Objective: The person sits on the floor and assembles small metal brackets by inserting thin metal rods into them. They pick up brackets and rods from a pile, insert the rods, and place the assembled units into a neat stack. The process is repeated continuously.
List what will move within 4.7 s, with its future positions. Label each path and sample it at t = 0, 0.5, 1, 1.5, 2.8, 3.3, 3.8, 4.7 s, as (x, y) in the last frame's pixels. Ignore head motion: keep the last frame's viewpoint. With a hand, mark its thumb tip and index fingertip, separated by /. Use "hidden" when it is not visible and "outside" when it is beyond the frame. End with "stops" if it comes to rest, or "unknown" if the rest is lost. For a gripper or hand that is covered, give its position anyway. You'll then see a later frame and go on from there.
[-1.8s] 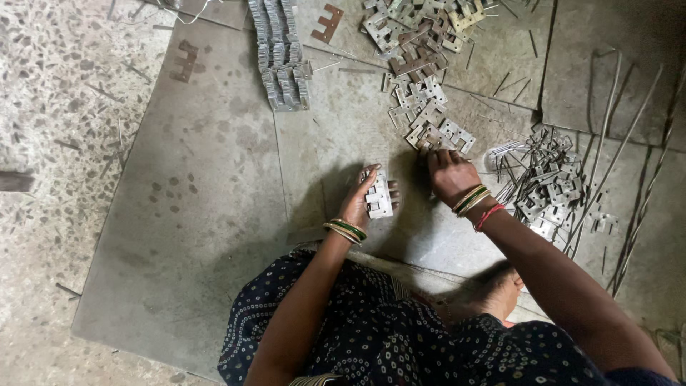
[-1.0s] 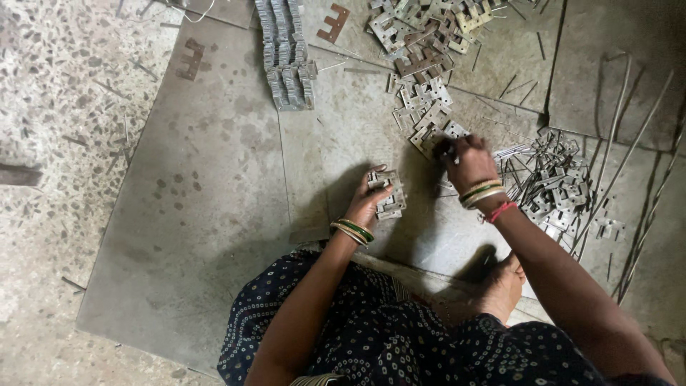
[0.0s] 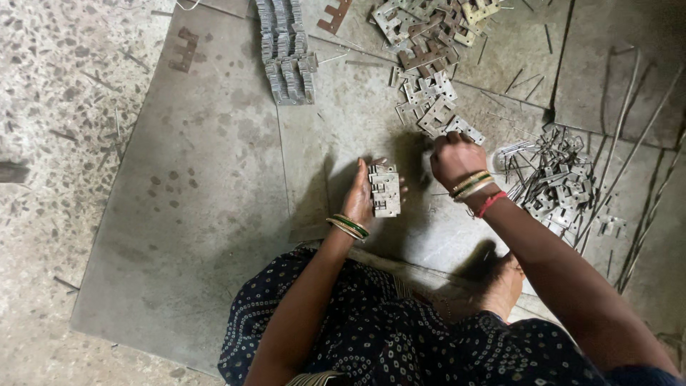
right hand: (433, 156)/(440, 147) (473, 174)/(487, 172) (485, 180)/(495, 173) (448, 169)/(470, 157) (462, 145)/(465, 136) (449, 153)/(454, 133) (456, 162)/(459, 146) (431, 174)/(448, 160)

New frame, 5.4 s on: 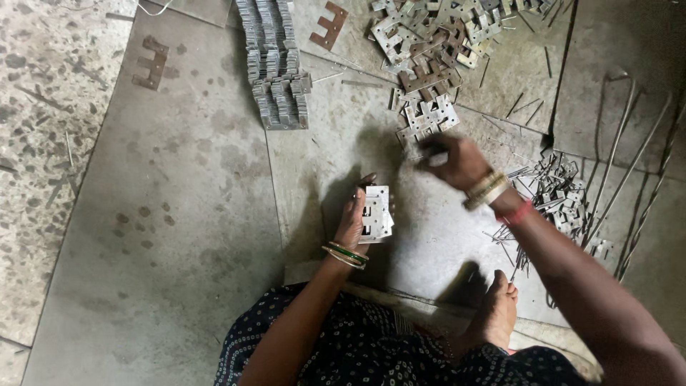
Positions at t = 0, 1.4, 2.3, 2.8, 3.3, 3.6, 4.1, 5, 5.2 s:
stack of E-shaped metal plates: (376, 213) (371, 207) (362, 205) (361, 208) (363, 206) (361, 208) (364, 204) (355, 210) (358, 206)
left hand: (361, 191)/(381, 195) (342, 184)/(371, 185) (341, 177)/(364, 181) (349, 182)/(364, 174) (359, 190)/(363, 179) (351, 184)/(363, 175) (351, 182)/(364, 182) (330, 180)/(351, 186) (342, 182)/(354, 176)
right hand: (414, 168)/(417, 144) (427, 162)/(428, 139) (409, 179)/(400, 164) (422, 151)/(408, 124) (430, 148)/(431, 131) (432, 143)/(439, 134) (405, 184)/(397, 168) (414, 153)/(420, 131) (420, 163)/(428, 156)

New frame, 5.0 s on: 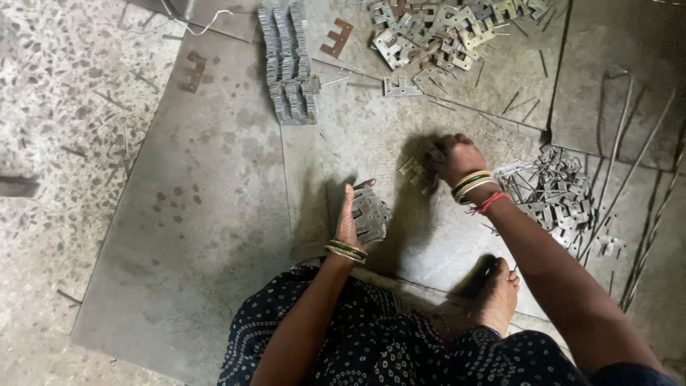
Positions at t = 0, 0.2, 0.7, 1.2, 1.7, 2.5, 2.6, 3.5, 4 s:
stack of E-shaped metal plates: (370, 216) (373, 212) (372, 208) (368, 212) (370, 205) (382, 211) (385, 213) (408, 214) (387, 211)
left hand: (347, 186)/(368, 193) (358, 187)/(370, 184) (358, 185)/(374, 185) (346, 186)/(364, 188) (347, 182)/(369, 177) (366, 183)/(384, 189) (371, 187)/(387, 192) (394, 213)/(397, 188) (342, 176)/(368, 155)
right hand: (430, 163)/(436, 141) (436, 172)/(444, 165) (446, 193)/(476, 153) (520, 161)/(511, 140) (470, 179)/(486, 167) (485, 185)/(492, 175) (434, 205)/(440, 200) (405, 229)/(412, 183) (395, 227)/(402, 176)

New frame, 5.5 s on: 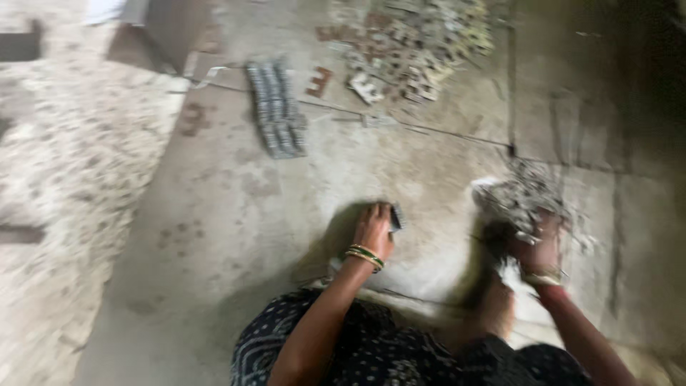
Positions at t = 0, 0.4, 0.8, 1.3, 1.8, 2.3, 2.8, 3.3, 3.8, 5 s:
stack of E-shaped metal plates: (392, 218) (301, 172) (294, 166) (287, 167) stops
long hooked wire rake: (568, 177) (577, 172) (580, 152) (455, 4) (434, 100) (457, 138) (346, 78) (463, 164) (521, 86) (461, 172)
pile of loose E-shaped metal plates: (418, 51) (418, 51) (418, 51) (415, 44) (410, 62) (405, 112) (411, 104) (413, 116) (425, 138) (426, 141)
left hand: (389, 233)/(386, 204) (306, 183)/(302, 154) (302, 181)/(290, 140) (326, 248)/(299, 219) (333, 226)/(304, 203) (367, 217)/(340, 192) (336, 224)/(319, 206) (358, 223)/(345, 205) (364, 195)/(334, 163) (367, 230)/(350, 208)
right hand: (504, 234)/(534, 202) (545, 252)/(569, 256) (547, 219)/(562, 219) (439, 59)/(453, 43) (436, 177)/(454, 144) (469, 210)/(479, 183) (377, 128)/(380, 102) (509, 212)/(505, 189) (509, 133)/(529, 115) (477, 254)/(486, 222)

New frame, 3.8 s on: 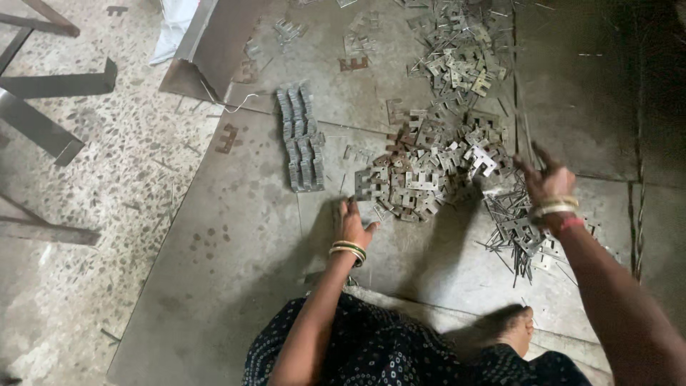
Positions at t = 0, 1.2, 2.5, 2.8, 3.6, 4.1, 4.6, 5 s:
long hooked wire rake: (523, 113) (474, 194) (572, 173) stops
stack of E-shaped metal plates: hidden hidden (401, 240) (390, 255) (386, 251) (369, 261) (378, 259) (389, 264)
left hand: (381, 221)/(352, 191) (384, 255)/(366, 234) (393, 229)/(399, 227) (401, 249)/(379, 242) (394, 240)/(394, 239) (376, 255)/(376, 248) (384, 244)/(380, 238) (387, 236)/(387, 243)
right hand: (518, 159)/(535, 143) (497, 281)/(503, 248) (457, 208)/(460, 197) (483, 182)/(479, 164) (460, 207)/(459, 199) (426, 185)/(429, 180) (436, 211)/(423, 198) (409, 227)/(401, 222)

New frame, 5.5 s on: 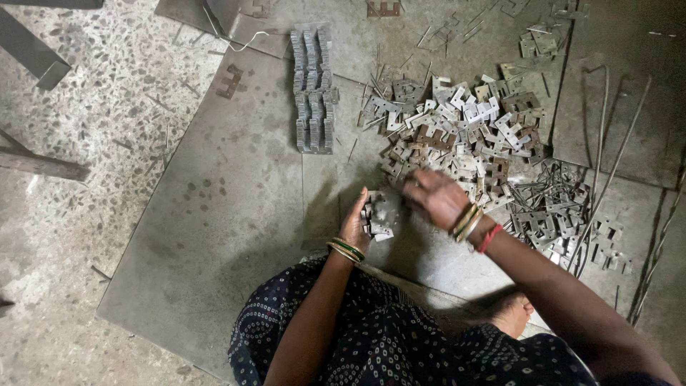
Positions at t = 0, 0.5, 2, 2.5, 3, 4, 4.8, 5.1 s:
left hand: (368, 188)/(383, 192) (368, 194)/(375, 193) (366, 194)/(384, 204) (361, 188)/(369, 189) (369, 215)/(369, 199) (349, 186)/(368, 189) (376, 195)/(384, 195) (368, 185)/(391, 191)
right hand: (417, 196)/(403, 180) (426, 185)/(414, 169) (438, 178)/(434, 162) (405, 191)/(407, 176) (397, 171)/(380, 160) (412, 179)/(396, 173) (447, 177)/(452, 170) (460, 189)/(452, 175)

